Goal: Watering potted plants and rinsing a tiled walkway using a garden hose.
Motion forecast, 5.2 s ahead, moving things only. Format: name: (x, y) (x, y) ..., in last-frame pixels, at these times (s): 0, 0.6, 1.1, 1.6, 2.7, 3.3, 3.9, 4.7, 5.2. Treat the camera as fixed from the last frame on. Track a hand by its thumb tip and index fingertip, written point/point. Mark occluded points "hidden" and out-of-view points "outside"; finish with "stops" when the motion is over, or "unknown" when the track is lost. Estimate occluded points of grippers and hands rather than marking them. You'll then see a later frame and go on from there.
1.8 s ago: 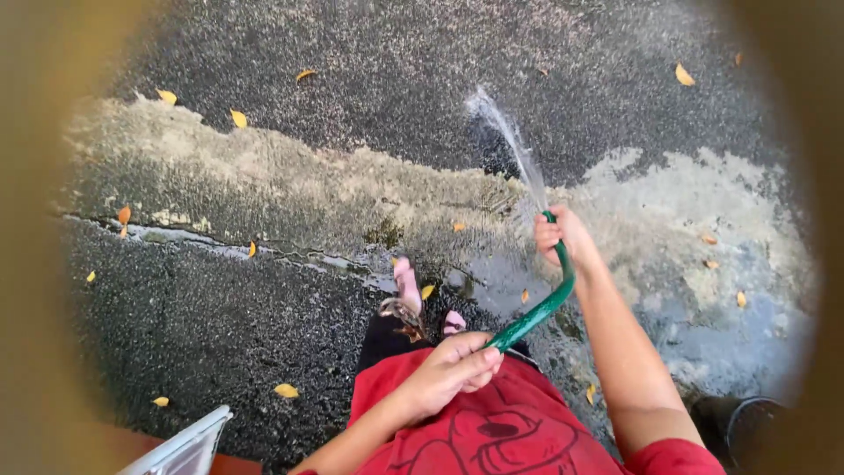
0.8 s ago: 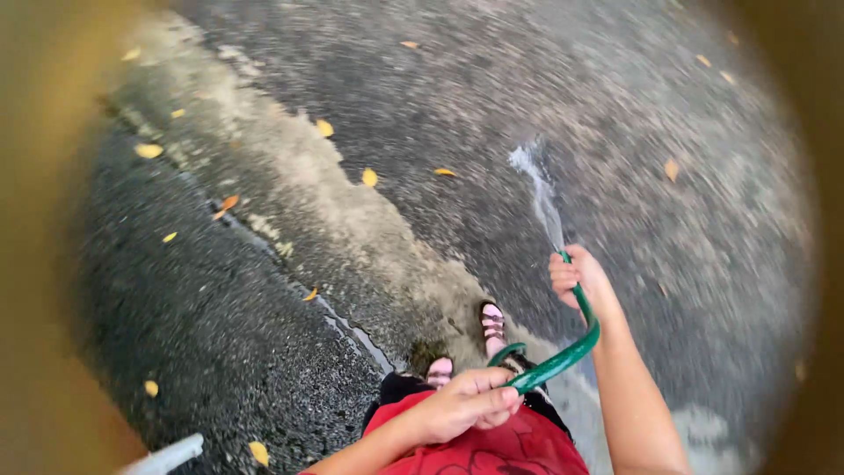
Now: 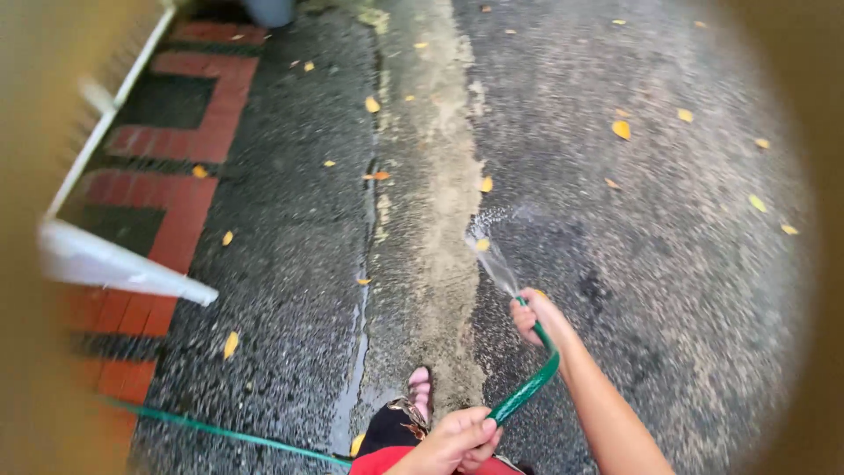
green garden hose: (543, 375) (504, 259) (464, 198) (435, 141) (373, 101) (373, 73) (375, 68) (374, 51) (360, 42)
left hand: (490, 424)/(492, 440) (476, 340)/(479, 355) (442, 275)/(449, 287) (435, 213)/(438, 232) (375, 161)/(379, 179) (375, 125)/(381, 138) (373, 116)/(380, 130) (372, 108)/(377, 126) (366, 109)/(372, 124)
right hand: (518, 295)/(522, 304) (465, 161)/(466, 175) (419, 103)/(423, 114) (396, 58)/(397, 71) (347, 31)/(348, 40) (349, 5)/(349, 17) (349, 6)/(349, 17) outside outside

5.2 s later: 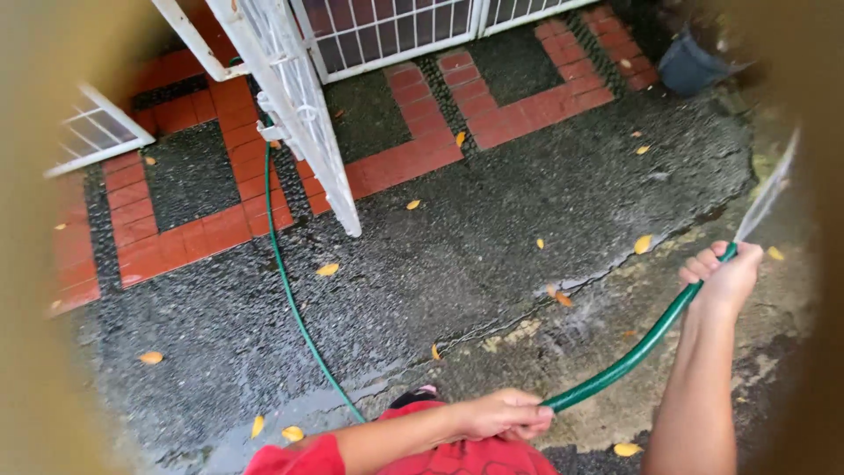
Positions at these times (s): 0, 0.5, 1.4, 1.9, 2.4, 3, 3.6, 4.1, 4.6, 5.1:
green garden hose: (648, 343) (608, 358) (507, 376) (466, 356) (356, 328) (271, 269) (233, 203) (146, 183) (108, 159) (85, 103)
left hand: (546, 413)/(532, 430) (510, 419)/(497, 433) (453, 422)/(446, 443) (424, 414)/(430, 435) (326, 389)/(336, 406) (271, 331)/(284, 341) (242, 258)/(257, 266) (105, 188)/(148, 189) (82, 132)/(113, 133) (70, 76)/(99, 81)
right hand: (742, 240)/(725, 251) (726, 258)/(702, 268) (530, 302)/(526, 311) (463, 291)/(463, 297) (358, 279)/(352, 288) (249, 217)/(241, 225) (201, 155)/(195, 165) (129, 127)/(130, 137) (100, 119)/(107, 129) (84, 69)/(95, 77)

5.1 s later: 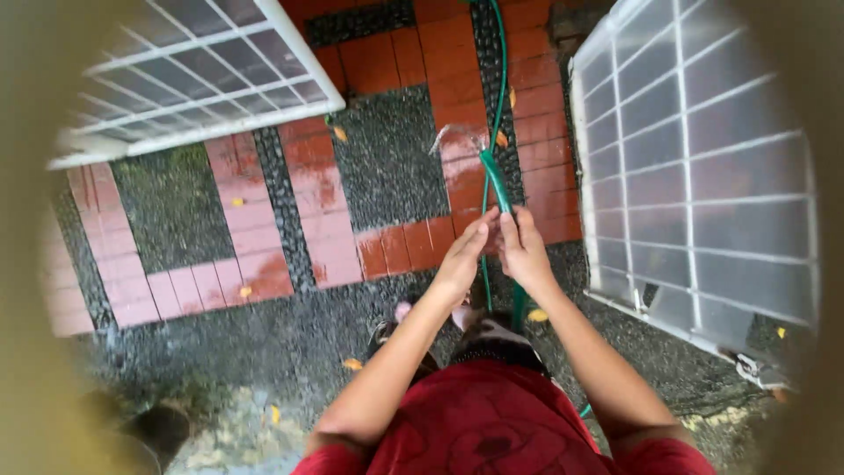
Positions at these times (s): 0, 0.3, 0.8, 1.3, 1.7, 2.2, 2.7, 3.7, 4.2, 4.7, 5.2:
green garden hose: (518, 293) (476, 256) (454, 178) (511, 43) outside outside outside hidden hidden (493, 25) (485, 50)
left hand: (482, 224)/(496, 212) (446, 179)/(464, 168) (436, 86)/(461, 84) outside outside outside outside (462, 9)/(462, 19) outside (466, 0)/(466, 1) (445, 47)/(440, 48)
right hand: (506, 217)/(501, 214) (467, 171)/(466, 171) (467, 88)/(466, 95) outside outside outside outside unknown

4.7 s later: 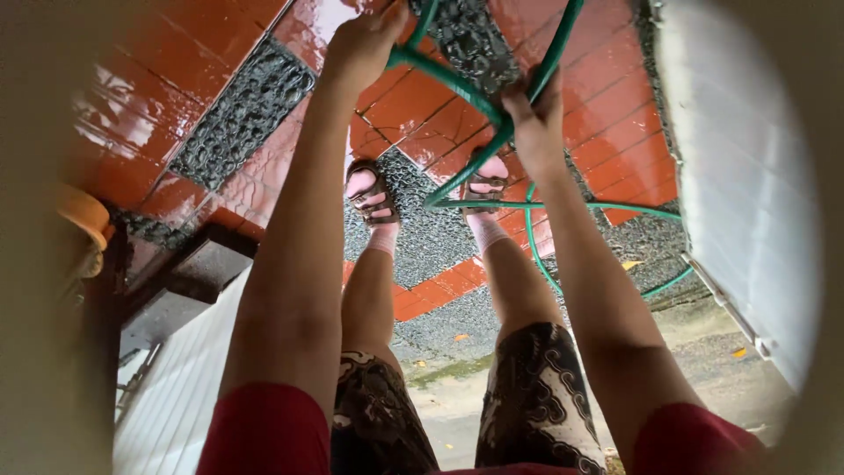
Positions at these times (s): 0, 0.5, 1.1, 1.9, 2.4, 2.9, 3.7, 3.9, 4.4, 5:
green garden hose: (485, 108) (491, 179) (489, 210) (488, 225) (504, 216) (510, 214) (532, 213) (534, 209) (517, 144) (493, 286)
left hand: (394, 35)/(392, 22) (405, 140)/(398, 141) (423, 40)/(412, 78) (319, 70)/(330, 50) (332, 86)/(343, 82) (335, 96)/(356, 114) (338, 87)/(371, 117) (320, 91)/(363, 108) (361, 80)/(385, 70) (472, 249)/(482, 250)
right hand: (509, 92)/(527, 78) (515, 164)/(530, 147) (506, 211)/(507, 202) (509, 226)/(507, 222) (533, 216)/(536, 219) (538, 220)/(545, 220) (567, 219)/(571, 219) (564, 207)/(567, 206) (522, 165)/(539, 156) (535, 202)/(522, 215)

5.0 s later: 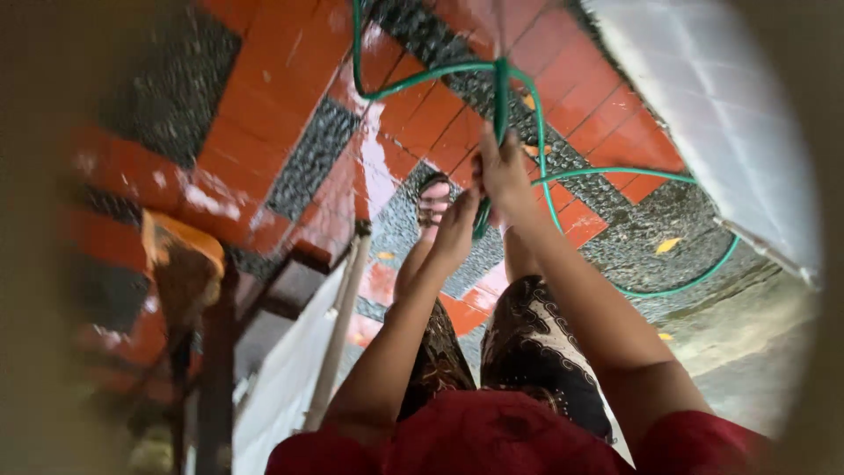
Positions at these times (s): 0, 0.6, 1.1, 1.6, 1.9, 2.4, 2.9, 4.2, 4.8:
green garden hose: (485, 208) (589, 265) (652, 429) outside outside outside outside outside outside
left hand: (469, 192)/(481, 197) (535, 319)/(525, 309) (639, 465)/(599, 454) outside outside outside outside outside outside
right hand: (485, 127)/(486, 145) (582, 268)/(539, 281) (726, 397)/(700, 388) outside outside outside outside outside outside

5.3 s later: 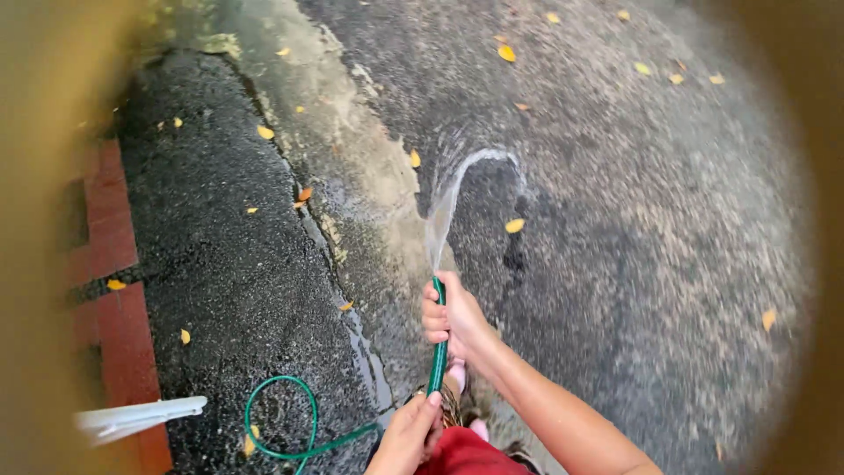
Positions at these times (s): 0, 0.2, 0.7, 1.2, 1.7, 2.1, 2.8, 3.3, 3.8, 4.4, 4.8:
green garden hose: (438, 364) (439, 299) (441, 174) (464, 72) outside outside outside outside outside outside outside
left hand: (433, 394)/(435, 419) (438, 332)/(446, 352) (447, 205)/(457, 224) (477, 94)/(491, 108) (406, 20)/(424, 29) outside outside outside outside outside outside
right hand: (437, 272)/(436, 297) (428, 213)/(429, 234) (414, 106)/(415, 118) (414, 24)/(421, 32) outside outside outside outside outside outside outside

